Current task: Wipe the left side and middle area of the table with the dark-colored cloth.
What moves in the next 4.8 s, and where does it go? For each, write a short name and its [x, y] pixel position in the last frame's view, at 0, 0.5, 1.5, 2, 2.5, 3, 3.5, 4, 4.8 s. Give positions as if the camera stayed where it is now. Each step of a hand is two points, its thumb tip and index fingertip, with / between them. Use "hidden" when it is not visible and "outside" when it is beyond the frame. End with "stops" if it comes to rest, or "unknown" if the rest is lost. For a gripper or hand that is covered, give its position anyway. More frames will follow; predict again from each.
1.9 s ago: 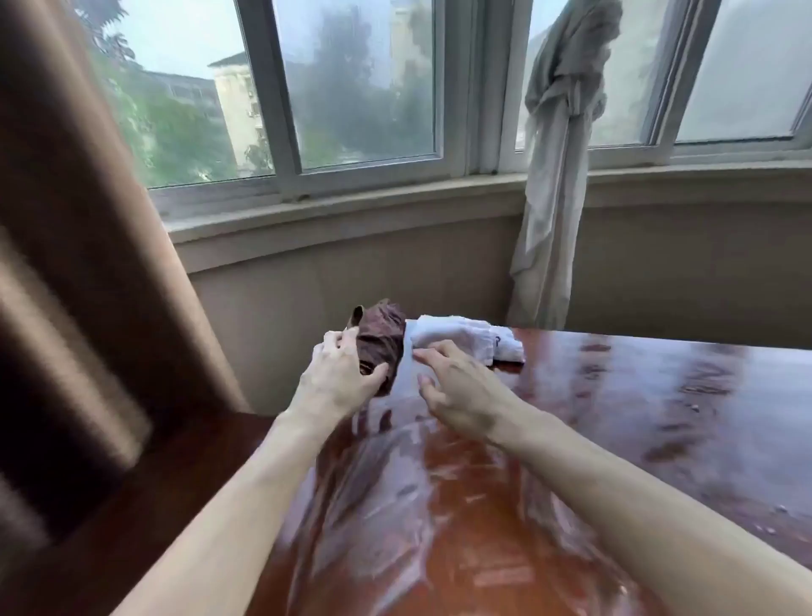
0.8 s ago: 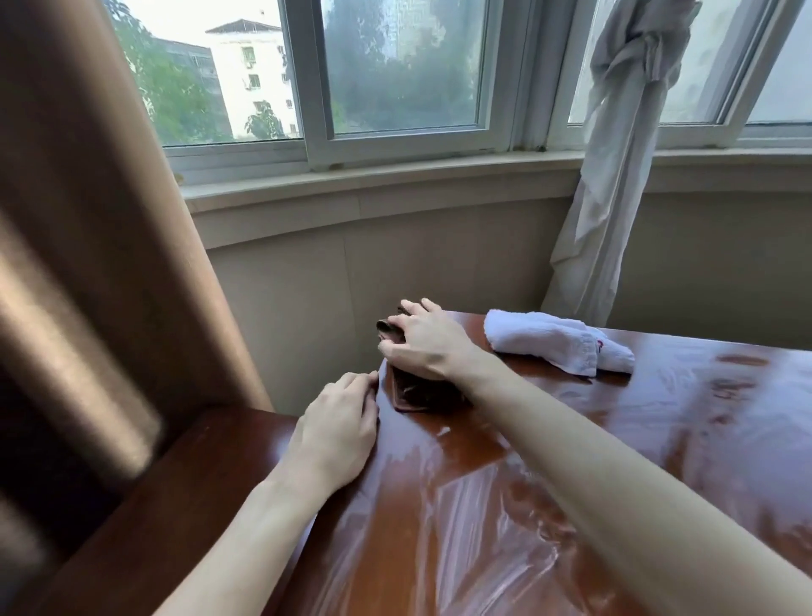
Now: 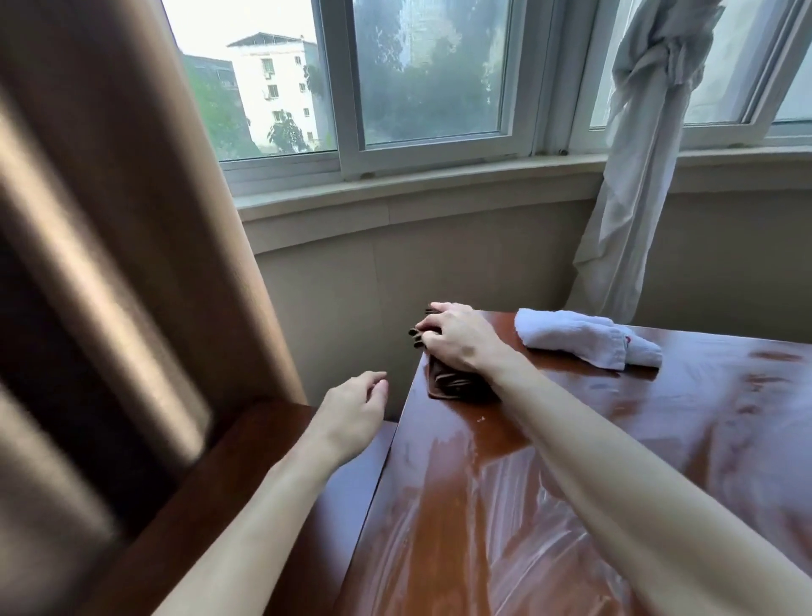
dark brown cloth: [452, 377] outside outside [470, 508] [457, 362] [502, 602] [463, 353] [525, 577] [456, 341]
left hand: [381, 381]/[386, 372] [262, 528]/[283, 539] outside [407, 495]/[399, 451] [442, 459]/[420, 412] [420, 460]/[411, 419] [431, 454]/[402, 403] [426, 458]/[407, 412] [431, 452]/[406, 403]
right hand: [429, 331]/[414, 326] outside [382, 608]/[352, 572] [454, 445]/[435, 408] [451, 330]/[444, 322] [470, 525]/[441, 482] [458, 320]/[442, 310] [495, 494]/[456, 477] [450, 314]/[432, 311]

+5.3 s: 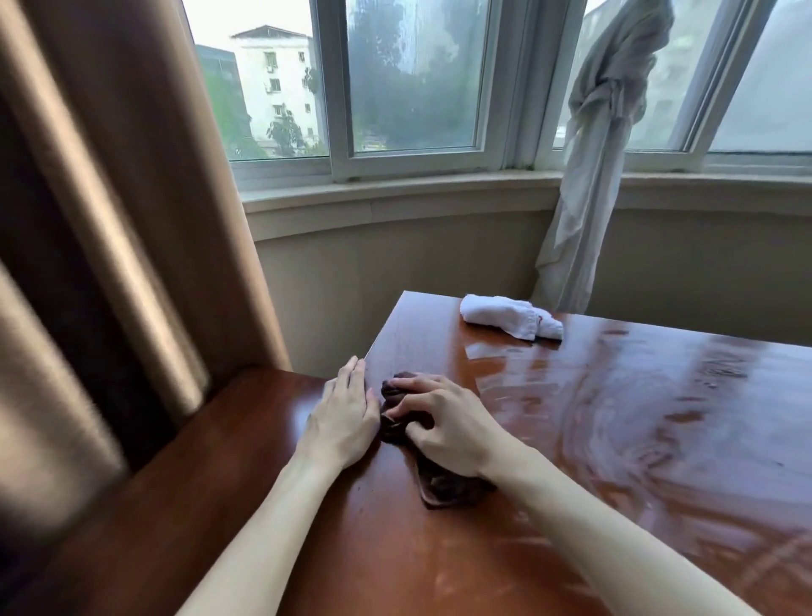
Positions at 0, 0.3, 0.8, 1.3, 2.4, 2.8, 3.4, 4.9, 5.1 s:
dark brown cloth: [438, 475] [431, 422] [421, 328] [423, 468] [381, 447] [338, 503] [264, 593] [339, 523] [366, 586]
left hand: [371, 390]/[362, 361] [380, 385]/[374, 361] [379, 384]/[369, 353] [369, 384]/[359, 357] [330, 385]/[343, 376] [202, 552]/[245, 529] outside/[210, 599] [279, 517]/[290, 489] [287, 518]/[291, 490]
right hand: [416, 425]/[385, 418] [413, 381]/[390, 372] [405, 304]/[403, 300] [404, 420]/[382, 393] [363, 396]/[343, 396] [333, 448]/[316, 447] [279, 607]/[270, 590] [349, 493]/[334, 468] [331, 504]/[324, 445]

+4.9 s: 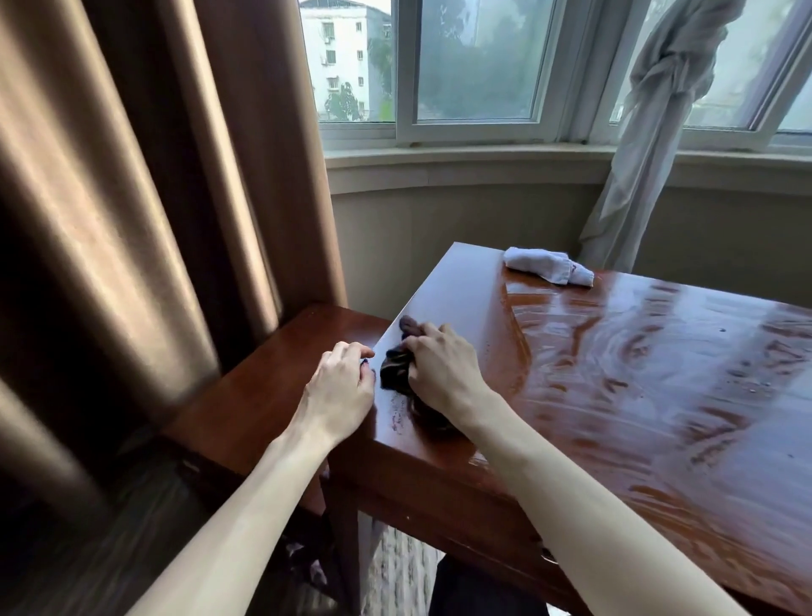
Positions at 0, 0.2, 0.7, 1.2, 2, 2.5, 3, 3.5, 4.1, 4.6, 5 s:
dark brown cloth: [403, 378] [423, 411] [407, 432] [442, 414] [478, 308] [493, 362] [502, 303] [497, 366] [494, 319] [467, 402] [430, 459]
left hand: [364, 365]/[370, 353] [369, 367]/[370, 354] [370, 364]/[372, 352] [404, 332]/[405, 314] [441, 319]/[437, 301] [443, 323]/[448, 307] [442, 320]/[450, 310] [443, 321]/[445, 308] [444, 320]/[442, 303] [405, 356]/[407, 342] [359, 403]/[355, 372]
right hand: [413, 357]/[401, 344] [402, 355]/[398, 321] [411, 405]/[384, 382] [427, 373]/[402, 356] [481, 284]/[465, 275] [492, 332]/[471, 319] [506, 279]/[490, 274] [500, 339]/[471, 324] [497, 296]/[476, 284] [469, 374]/[436, 353] [427, 428]/[384, 413]

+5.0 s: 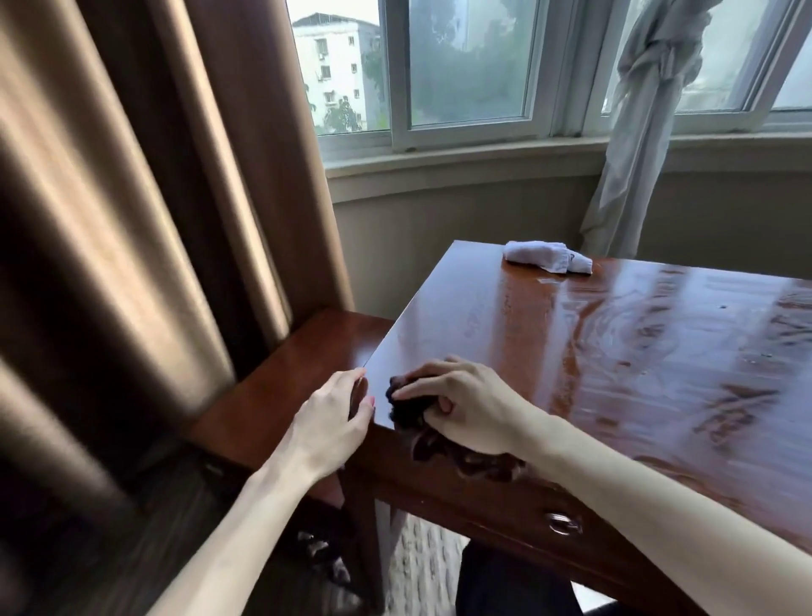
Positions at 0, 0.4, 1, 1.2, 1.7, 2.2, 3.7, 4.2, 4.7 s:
dark brown cloth: [438, 441] [408, 401] [395, 400] [433, 447] [517, 387] [543, 317] [578, 307] [512, 318] [517, 262]
white cloth: [547, 257] [547, 257] [547, 257] [547, 257] [547, 257] [547, 257] [549, 244] [478, 256] [471, 256]
left hand: [369, 394]/[363, 366] [391, 434]/[358, 352] [347, 411]/[329, 378] [368, 374]/[361, 356] [445, 381]/[434, 353] [477, 339]/[455, 312] [527, 247]/[532, 239] [469, 270]/[459, 260] [470, 273]/[471, 248]
right hand: [434, 412]/[392, 400] [406, 368]/[370, 360] [392, 366]/[363, 354] [440, 423]/[400, 411] [514, 354]/[496, 339] [549, 287]/[531, 277] [587, 273]/[573, 260] [513, 304]/[498, 285] [519, 240]/[507, 234]

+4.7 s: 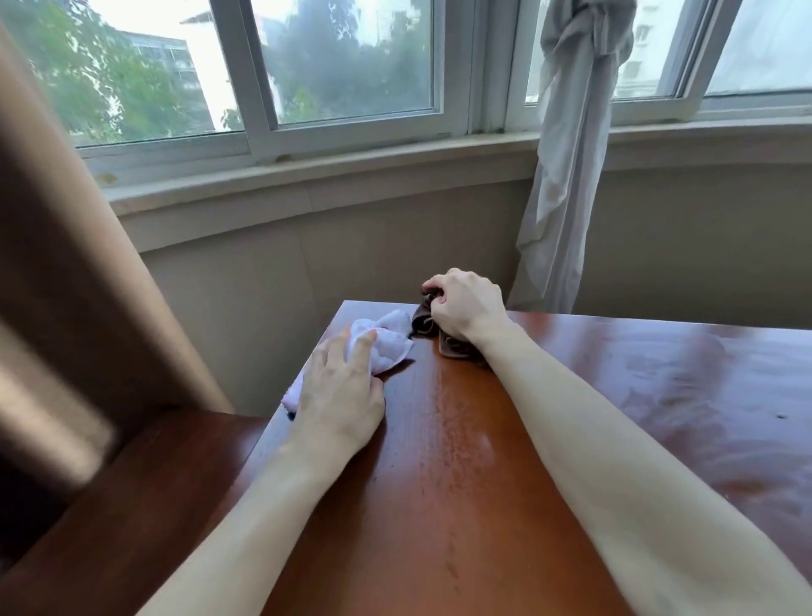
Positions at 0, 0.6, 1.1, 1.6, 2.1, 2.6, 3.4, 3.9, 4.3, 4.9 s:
dark brown cloth: [443, 334] [503, 381] [552, 524] [540, 360] outside [487, 395] outside [597, 367] outside [570, 358]
left hand: [364, 374]/[363, 328] [424, 458]/[412, 408] [427, 462]/[414, 414] [450, 469]/[435, 411] [458, 476]/[439, 423] [454, 482]/[439, 415] [496, 476]/[471, 431] [485, 505]/[466, 440] [497, 522]/[468, 443] [487, 505]/[462, 437]
right hand: [441, 300]/[422, 289] [505, 348]/[467, 329] [558, 500]/[499, 441] [543, 329]/[519, 309] [558, 592]/[493, 516] [478, 353]/[453, 331] [598, 582]/[544, 501] [603, 327]/[579, 310] [620, 571]/[562, 490] [574, 322]/[550, 306]

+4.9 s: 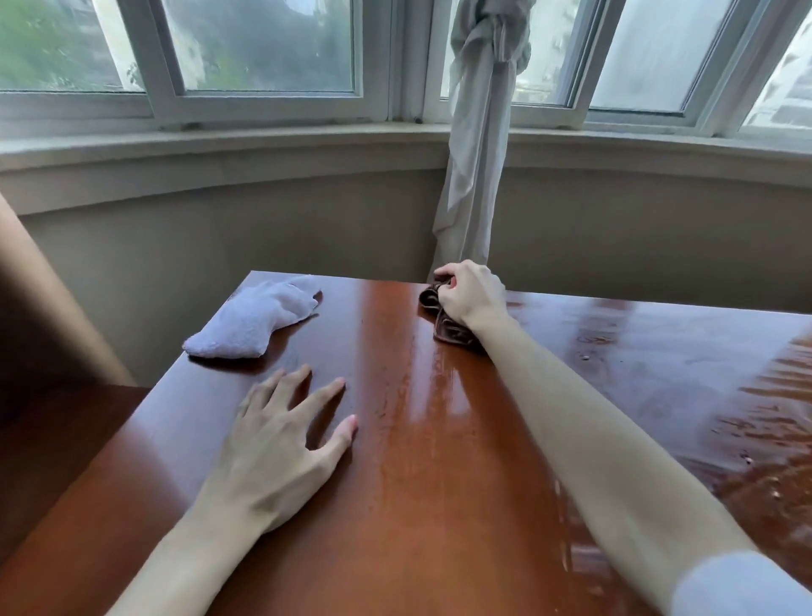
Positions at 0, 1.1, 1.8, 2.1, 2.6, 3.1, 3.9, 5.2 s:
dark brown cloth: [448, 320] [477, 361] [491, 488] [506, 503] [480, 315] [505, 513] [476, 325] outside
left hand: [349, 423]/[342, 379] [343, 421]/[340, 377] [339, 413]/[338, 377] [339, 415]/[337, 379] [339, 413]/[341, 374] [337, 414]/[338, 378] [338, 415]/[340, 375] outside/[348, 584]
right hand: [450, 289]/[435, 277] [479, 328]/[459, 312] [485, 443]/[459, 409] [498, 448]/[461, 411] [484, 284]/[469, 273] [499, 458]/[466, 418] [476, 295]/[457, 284] outside

